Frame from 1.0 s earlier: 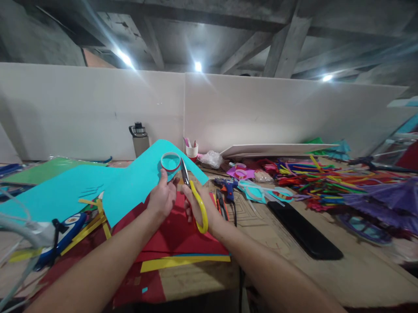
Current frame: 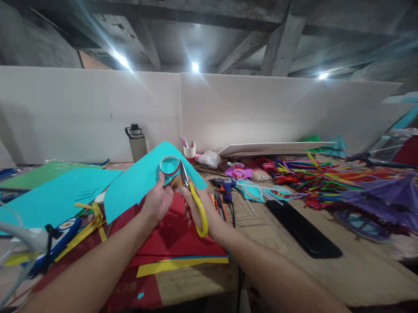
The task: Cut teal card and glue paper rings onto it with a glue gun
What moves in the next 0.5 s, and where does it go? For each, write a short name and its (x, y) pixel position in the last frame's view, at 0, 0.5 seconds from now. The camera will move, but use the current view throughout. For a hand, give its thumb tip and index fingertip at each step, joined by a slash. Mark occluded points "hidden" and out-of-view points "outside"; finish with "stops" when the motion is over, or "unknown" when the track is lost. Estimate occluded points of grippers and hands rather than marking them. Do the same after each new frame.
left hand: (163, 171)/(171, 165) (168, 174)/(179, 169)

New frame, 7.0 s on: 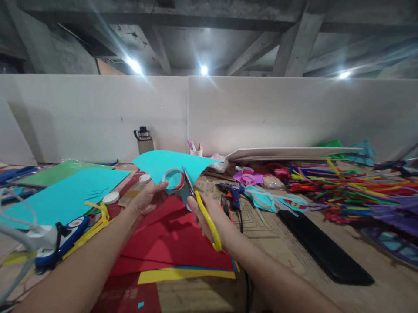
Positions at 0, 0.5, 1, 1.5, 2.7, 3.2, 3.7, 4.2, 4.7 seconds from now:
teal card sheet: (173, 163) (170, 164) (181, 163) (177, 163) (188, 165) (189, 167) (190, 165) (148, 159) (157, 168)
red and white paper ring with teal base: (173, 180) (169, 181) (172, 176) (171, 181) (166, 186) (164, 187) (163, 188) (168, 161) (184, 166)
left hand: (170, 181)/(174, 175) (166, 182)/(170, 169) (162, 172)/(165, 172) (176, 180)/(174, 172) (158, 168)/(161, 166) (159, 168)/(164, 169) (158, 170)/(162, 169) (150, 162)/(152, 163) (166, 168)/(168, 169)

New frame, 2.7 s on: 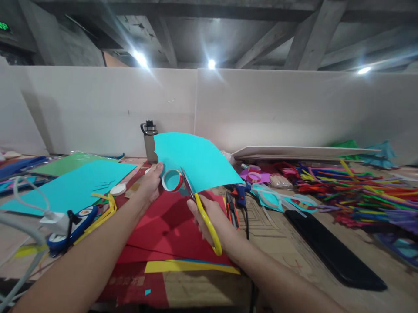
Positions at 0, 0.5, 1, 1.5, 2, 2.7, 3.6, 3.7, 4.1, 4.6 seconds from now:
teal card sheet: (194, 160) (196, 162) (196, 160) (154, 152) (164, 161) (165, 161) (162, 157) (161, 158) (162, 159) (164, 160)
red and white paper ring with teal base: (172, 180) (170, 181) (169, 182) (174, 155) (191, 160) (194, 164) (195, 167) (194, 167) (196, 165) (198, 165)
left hand: (165, 162)/(167, 160) (166, 161)/(170, 163) (164, 164)/(168, 163) (157, 155)/(159, 156) (173, 162)/(174, 163) (177, 164)/(177, 166) (166, 161)/(168, 156) (166, 161)/(169, 157) (166, 163)/(167, 157) (166, 164)/(170, 160)
right hand: (188, 200)/(188, 208) (187, 207)/(192, 214) (186, 205)/(192, 212) (194, 200)/(196, 206) stops

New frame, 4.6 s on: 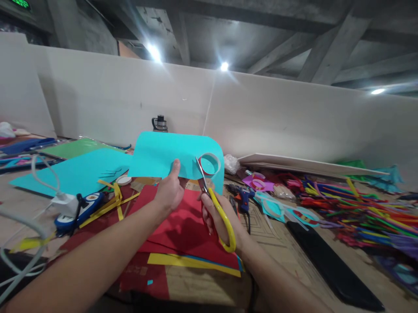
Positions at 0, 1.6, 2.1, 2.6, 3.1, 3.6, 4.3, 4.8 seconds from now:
yellow and red handled scissors: (209, 194) (220, 189) (219, 190) (221, 188) (223, 186) (228, 184) stops
teal card sheet: (175, 156) (190, 154) (184, 151) (186, 147) (186, 144) (189, 142) (190, 149) (183, 138)
red and white paper ring with teal base: (209, 164) (223, 162) (219, 159) (224, 159) (227, 158) (233, 151) stops
left hand: (177, 160)/(181, 156) (130, 142)/(155, 141) (158, 150)/(159, 143) (163, 150)/(162, 138) (164, 150)/(164, 139) (170, 158)/(171, 145) (157, 147)/(165, 145) (157, 145)/(155, 134)
right hand: (203, 194)/(202, 204) (212, 188)/(211, 197) (212, 190)/(210, 200) (215, 187)/(211, 197) (215, 187)/(217, 202) (221, 183)/(215, 188) (219, 184)/(215, 188) (219, 184)/(219, 199)

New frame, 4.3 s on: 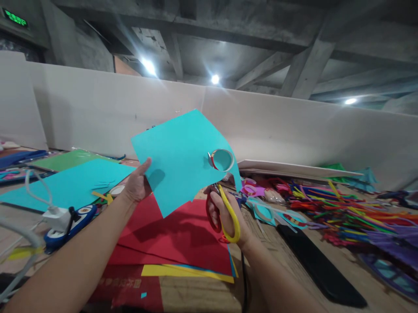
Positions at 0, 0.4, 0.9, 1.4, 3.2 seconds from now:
teal card sheet: (184, 159) (176, 149) (178, 152) (182, 154) (184, 178)
left hand: (152, 158)/(160, 156) (152, 157)/(150, 146) (153, 156)/(148, 144) (157, 158)/(152, 144) (149, 168)/(156, 165)
right hand: (211, 192)/(208, 195) (211, 192)/(212, 206) unknown

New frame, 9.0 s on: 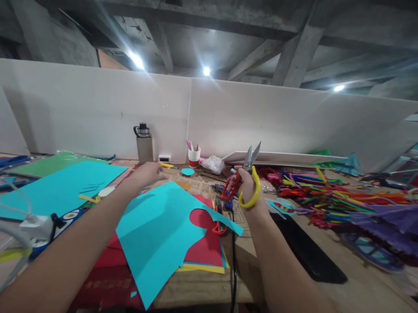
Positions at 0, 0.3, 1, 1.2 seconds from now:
yellow and red handled scissors: (246, 174) (237, 175) (234, 175) (233, 176)
red and white paper ring with teal base: (187, 171) (187, 171) (199, 171) (201, 170)
left hand: (168, 177)/(162, 174) (192, 176)/(191, 174) (194, 165)/(191, 169) (193, 170)/(191, 172)
right hand: (239, 168)/(237, 168) (230, 170)/(228, 170) (226, 170)/(225, 170) (224, 172)/(223, 172)

